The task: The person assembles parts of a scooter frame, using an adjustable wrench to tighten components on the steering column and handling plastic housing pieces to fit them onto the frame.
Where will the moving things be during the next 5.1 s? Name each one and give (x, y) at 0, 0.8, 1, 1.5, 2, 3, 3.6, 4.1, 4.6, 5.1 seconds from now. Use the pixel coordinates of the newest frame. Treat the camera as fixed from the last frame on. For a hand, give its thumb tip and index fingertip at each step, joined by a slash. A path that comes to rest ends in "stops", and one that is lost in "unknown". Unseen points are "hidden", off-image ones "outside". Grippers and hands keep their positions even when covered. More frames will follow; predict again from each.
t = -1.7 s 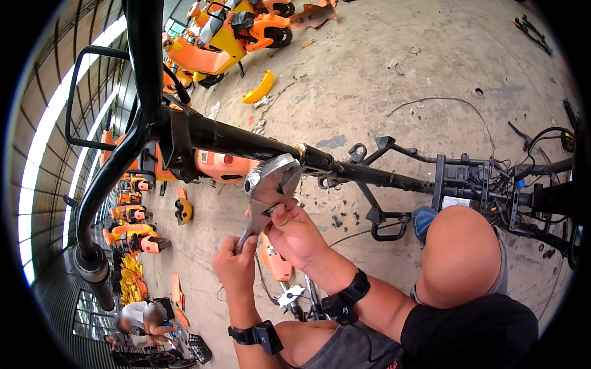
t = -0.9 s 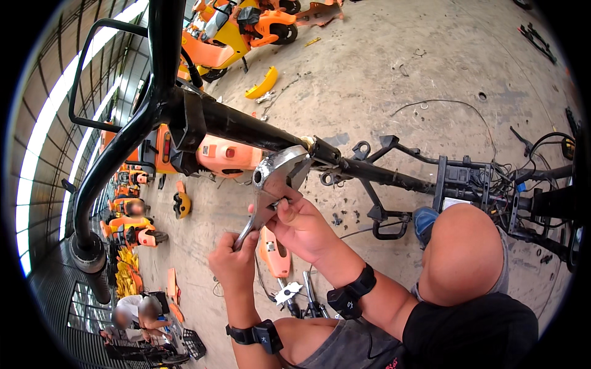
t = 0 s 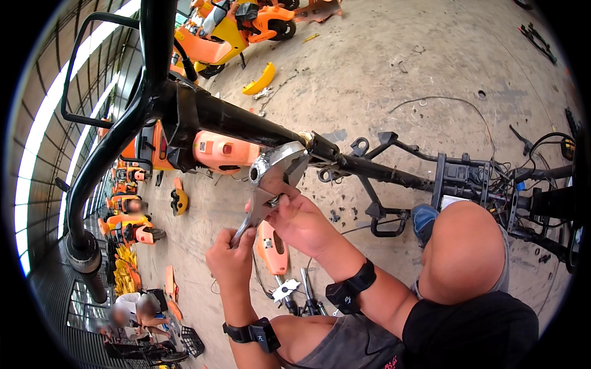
large silver adjustable wrench: (260, 203) (259, 204) (256, 205) (250, 206) (245, 205) (245, 205) (253, 200) (258, 204) (259, 202) (253, 208)
left hand: (252, 230)/(239, 240) (249, 230)/(235, 240) (245, 233)/(230, 243) (241, 230)/(230, 242) (241, 229)/(233, 245) (242, 222)/(236, 240) (245, 224)/(239, 239) (251, 227)/(242, 236) (251, 220)/(245, 228) (242, 231)/(228, 243)
right hand: (288, 199)/(266, 185) (281, 205)/(265, 189) (275, 207)/(263, 184) (271, 201)/(255, 181) (269, 199)/(251, 185) (273, 195)/(250, 183) (280, 197)/(257, 181) (287, 193)/(263, 181) (289, 192)/(267, 178) (281, 198)/(255, 186)

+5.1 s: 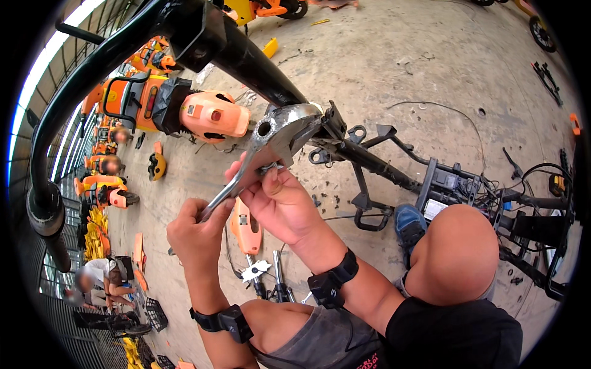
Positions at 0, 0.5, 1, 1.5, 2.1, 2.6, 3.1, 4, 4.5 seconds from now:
large silver adjustable wrench: (242, 177) (241, 173) (240, 177) (228, 177) (223, 185) (250, 184) (304, 192) (295, 214) (297, 236)
left hand: (224, 202)/(207, 213) (224, 197)/(203, 209) (220, 203)/(199, 215) (201, 209)/(181, 223) (186, 226)/(169, 239) (212, 234)/(194, 242) (302, 259)/(284, 250) (277, 237)/(257, 213) (271, 199)/(265, 187)
right hand: (278, 170)/(249, 153) (285, 160)/(245, 152) (282, 166)/(243, 154) (275, 165)/(231, 155) (272, 170)/(224, 161) (293, 170)/(244, 168) (326, 170)/(289, 199) (311, 203)/(286, 218) (313, 199)/(286, 224)

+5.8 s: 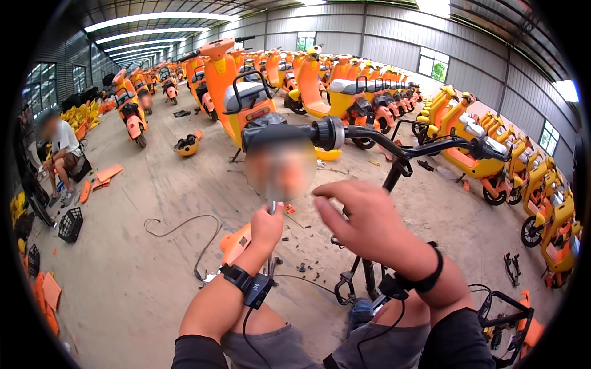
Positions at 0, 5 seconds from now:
large silver adjustable wrench: (272, 205) (328, 292)
left hand: (284, 203)/(278, 216) (248, 331)/(245, 328)
right hand: (325, 208)/(327, 200) (497, 141)/(486, 158)

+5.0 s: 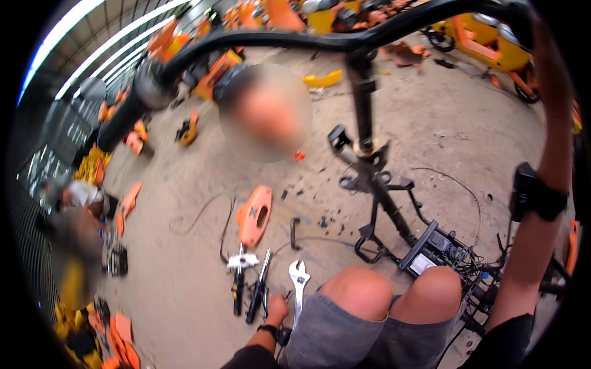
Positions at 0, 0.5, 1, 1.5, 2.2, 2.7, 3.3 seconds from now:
black scooter frame with handlebars: (397, 220) (425, 226) (423, 225) (425, 220) (423, 221) (403, 206) (403, 211)
small silver ratchet wrench: hidden (323, 172) (325, 157) (326, 140) (334, 155) (460, 209) hidden
left hand: (286, 301)/(283, 299) (313, 179)/(311, 181) (318, 149)/(321, 143) (327, 143)/(330, 142) (317, 138)/(316, 133) (467, 203)/(470, 196) (467, 181)/(471, 188)

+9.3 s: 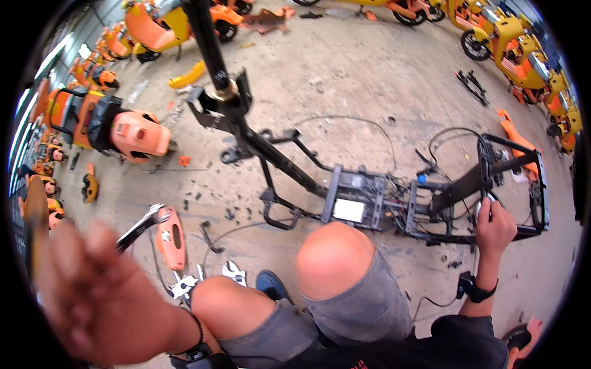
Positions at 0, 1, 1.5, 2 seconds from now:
black scooter frame with handlebars: (300, 177) (268, 224) (235, 217) (197, 171)

